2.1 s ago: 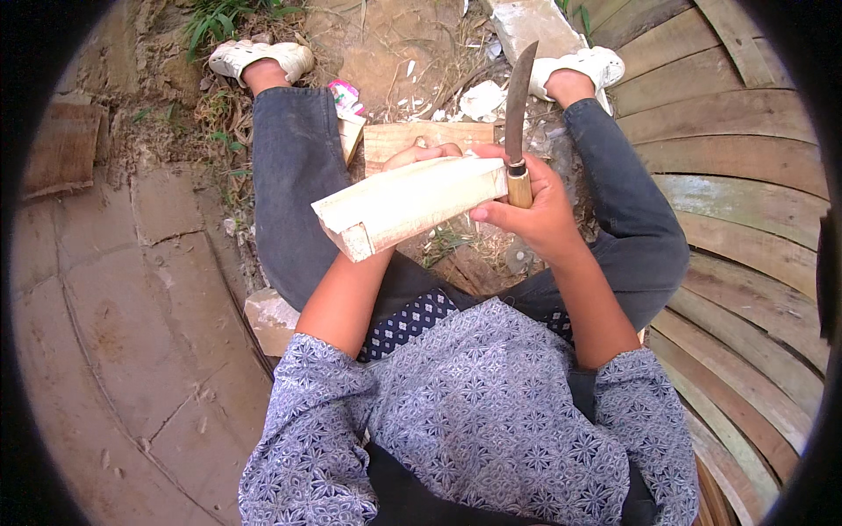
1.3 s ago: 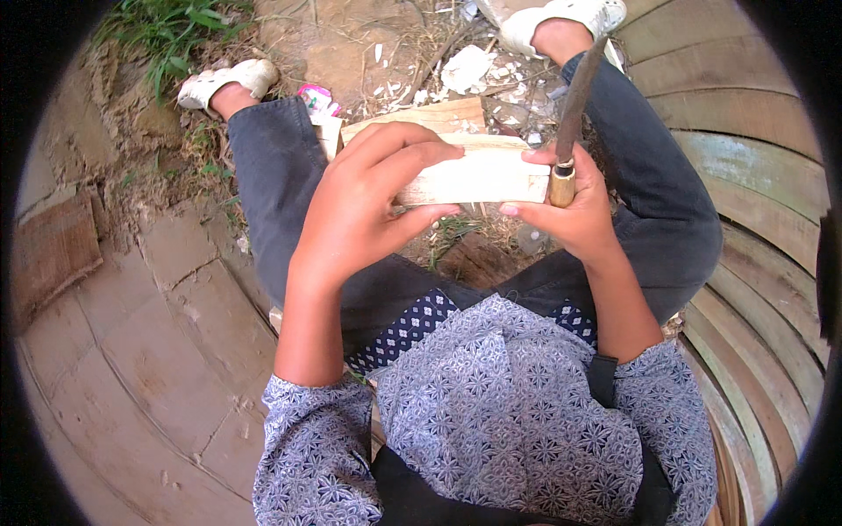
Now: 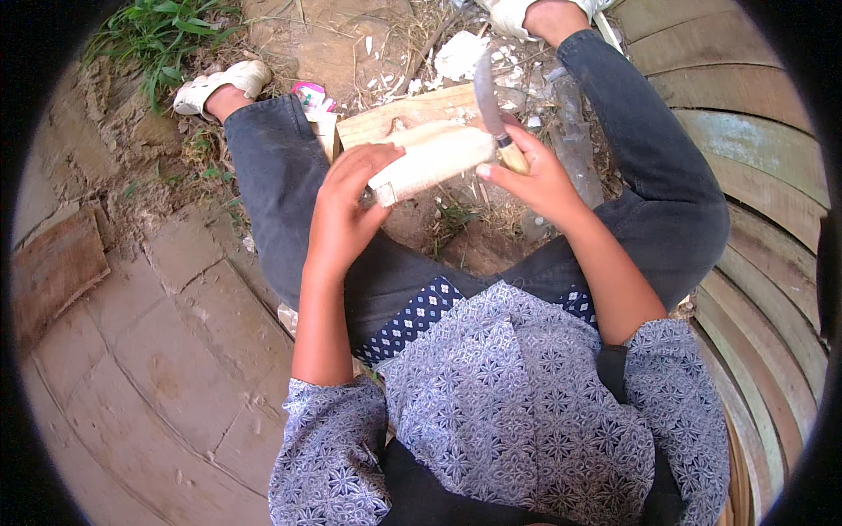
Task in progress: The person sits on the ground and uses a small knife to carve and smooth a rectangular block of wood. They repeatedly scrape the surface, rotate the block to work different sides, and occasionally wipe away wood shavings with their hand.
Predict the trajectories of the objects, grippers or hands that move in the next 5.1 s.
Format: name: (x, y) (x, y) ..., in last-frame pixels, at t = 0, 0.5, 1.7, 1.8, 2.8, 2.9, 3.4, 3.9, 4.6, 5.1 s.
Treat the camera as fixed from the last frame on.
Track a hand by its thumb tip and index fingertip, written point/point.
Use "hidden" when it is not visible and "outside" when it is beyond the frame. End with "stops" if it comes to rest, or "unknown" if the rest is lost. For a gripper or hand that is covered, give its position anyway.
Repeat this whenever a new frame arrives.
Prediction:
pale carved wooden block: (429, 159) (396, 144) (395, 142) (396, 142) (398, 142) (400, 140) (396, 142) (397, 142) (397, 137) (398, 135)
curved knife with wooden handle: (497, 125) (459, 151) (431, 160) (434, 162) (435, 160) (437, 160) (427, 157) (434, 159) (430, 152) (426, 144)
left hand: (397, 198)/(402, 155) (425, 181)/(387, 146) (424, 176)/(382, 151) (424, 175)/(382, 151) (424, 176)/(384, 150) (426, 174)/(387, 149) (422, 175)/(386, 151) (420, 169)/(383, 149) (420, 159)/(384, 143) (422, 151)/(386, 132)
right hand: (481, 173)/(485, 136) (473, 179)/(465, 155) (450, 178)/(447, 169) (450, 175)/(447, 167) (449, 183)/(444, 169) (453, 183)/(446, 166) (439, 169)/(439, 166) (442, 170)/(444, 169) (441, 166)/(442, 162) (437, 154)/(442, 149)

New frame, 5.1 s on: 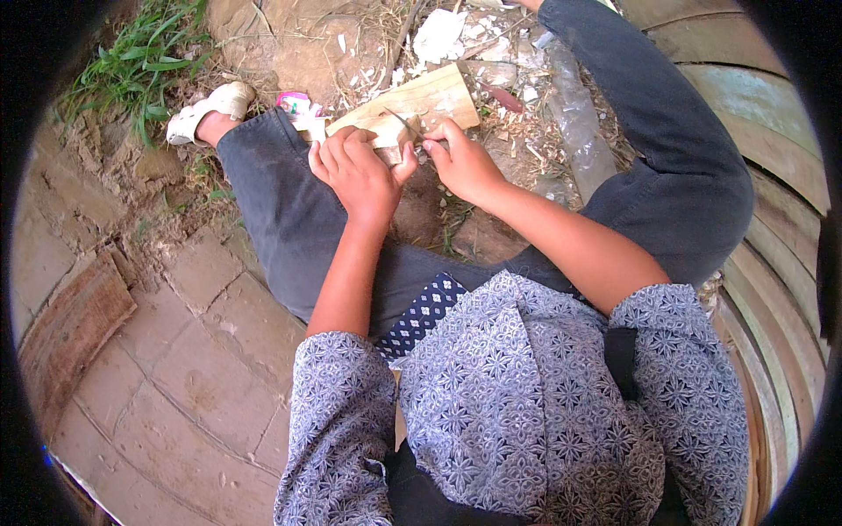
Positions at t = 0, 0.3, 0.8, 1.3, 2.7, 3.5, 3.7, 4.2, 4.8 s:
curved knife with wooden handle: (414, 135) (412, 131) (424, 128) (421, 121) (431, 135) stops
left hand: (408, 145)/(366, 134) (405, 138)/(363, 129) (412, 150)/(373, 143) (413, 143)/(374, 136) (413, 156)/(374, 150) stops
right hand: (427, 144)/(432, 137) (419, 131)/(426, 132) (434, 132)/(437, 132) (430, 129)/(434, 124) (440, 137)/(443, 135) stops

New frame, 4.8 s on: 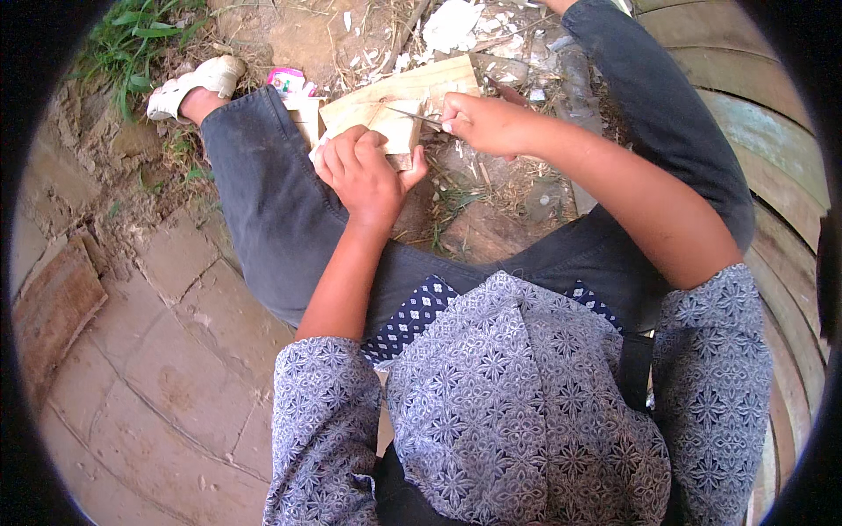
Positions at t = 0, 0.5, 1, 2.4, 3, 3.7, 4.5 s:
curved knife with wooden handle: (438, 124) (420, 114) (413, 108) hidden (431, 122) (445, 112) (405, 98)
left hand: (417, 148)/(377, 137) (404, 134)/(363, 122) (400, 130)/(357, 121) (411, 147)/(369, 139) (411, 149)/(373, 142) (415, 148)/(379, 141) (402, 145)/(368, 134)
right hand: (448, 126)/(451, 125) (431, 120)/(434, 117) (430, 108)/(431, 105) (429, 56)/(444, 60) (446, 129)/(438, 121) (455, 112)/(447, 112) (422, 99)/(416, 96)

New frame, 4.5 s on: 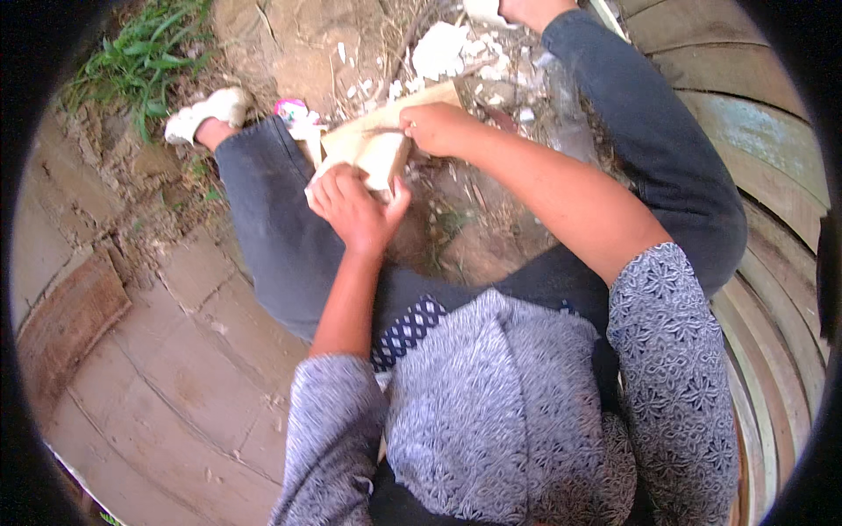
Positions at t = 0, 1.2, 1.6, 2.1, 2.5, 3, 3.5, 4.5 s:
pale carved wooden block: (370, 159) (361, 187) (412, 185) (421, 184) (403, 194) stops
curved knife with wooden handle: (399, 130) (433, 100) (454, 153) (471, 147) (447, 156) (425, 171) (410, 162) (419, 147)
left hand: (393, 177)/(360, 170) (313, 178)/(311, 167) (342, 132)/(381, 121) (408, 193)/(381, 172) (402, 188)/(376, 167) (397, 184)/(378, 161) (381, 173)/(372, 159) (368, 171)/(372, 155)
right hand: (413, 130)/(409, 127) (411, 128)/(416, 118) (418, 153)/(426, 147) (454, 160)/(468, 134) (456, 170)/(448, 156) (436, 180)/(430, 173) (414, 166)/(412, 158) (410, 150)/(419, 142)

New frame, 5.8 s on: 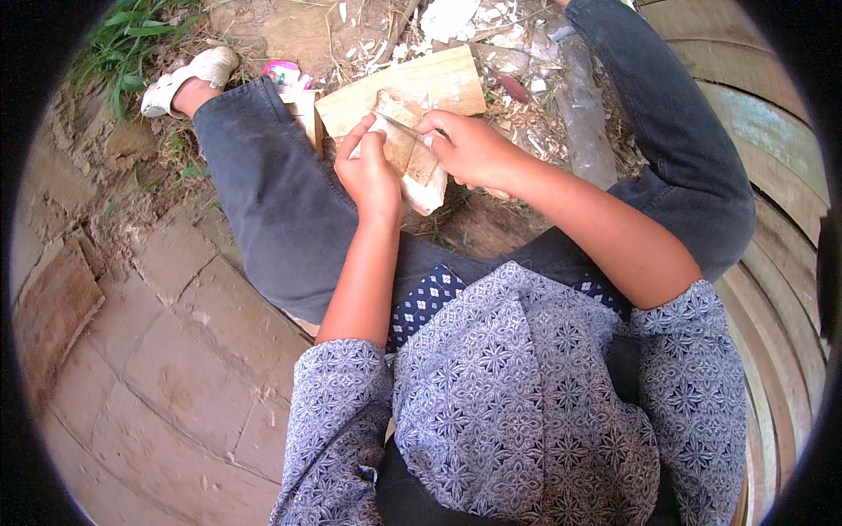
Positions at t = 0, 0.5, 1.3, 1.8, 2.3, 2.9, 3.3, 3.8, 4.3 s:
pale carved wooden block: (410, 160) (409, 156) (405, 148) (402, 150) (407, 142) (409, 163) (415, 167) (430, 190) (419, 193)
curved knife with wooden handle: (425, 139) (417, 134) (414, 121) (416, 123) (434, 67) (401, 95) (467, 74) (461, 83) (507, 89)
left hand: (373, 134)/(376, 117) (366, 131)/(371, 115) (359, 127)/(367, 112) (358, 125)/(369, 114) (360, 130)/(366, 115) (359, 144)/(373, 123) (348, 149)/(382, 115) (375, 171)/(397, 124) (349, 182)/(381, 128)
right hand: (431, 141)/(422, 136) (423, 136)/(416, 128) (425, 126)/(417, 118) (430, 131)/(421, 123) (408, 89)/(430, 85) (385, 110)/(405, 113) (431, 75)/(443, 93) (427, 111)/(438, 105) (474, 71)/(470, 72)

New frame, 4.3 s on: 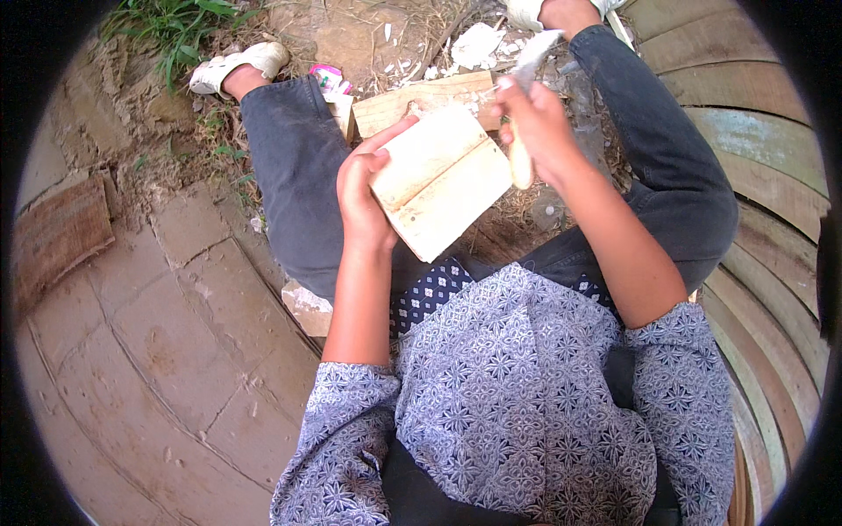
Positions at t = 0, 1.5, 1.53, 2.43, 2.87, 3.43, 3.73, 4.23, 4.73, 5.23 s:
pale carved wooden block: (439, 180) (445, 187) (445, 187) (436, 168) (440, 166) (429, 151) (429, 155) (432, 176) (439, 184) (428, 185)
curved knife with wooden handle: (521, 105) (522, 120) (533, 116) (465, 165) (463, 158) (449, 142) (465, 119) (438, 105) (453, 104) (528, 93)
left hand: (382, 157)/(413, 124) (380, 171)/(416, 134) (375, 171)/(412, 135) (400, 129)/(406, 131) (406, 129)/(410, 137) (392, 111)/(400, 119) (390, 117)/(399, 119) (394, 132)/(407, 130) (397, 134)/(415, 128) (368, 156)/(392, 140)
right hand: (495, 87)/(491, 90) (514, 90)/(507, 103) (529, 81)/(521, 93) (479, 177)/(466, 165) (476, 166)/(467, 156) (460, 150)/(451, 141) (482, 138)/(474, 126) (425, 125)/(440, 130) (445, 121)/(459, 124) (508, 105)/(508, 113)

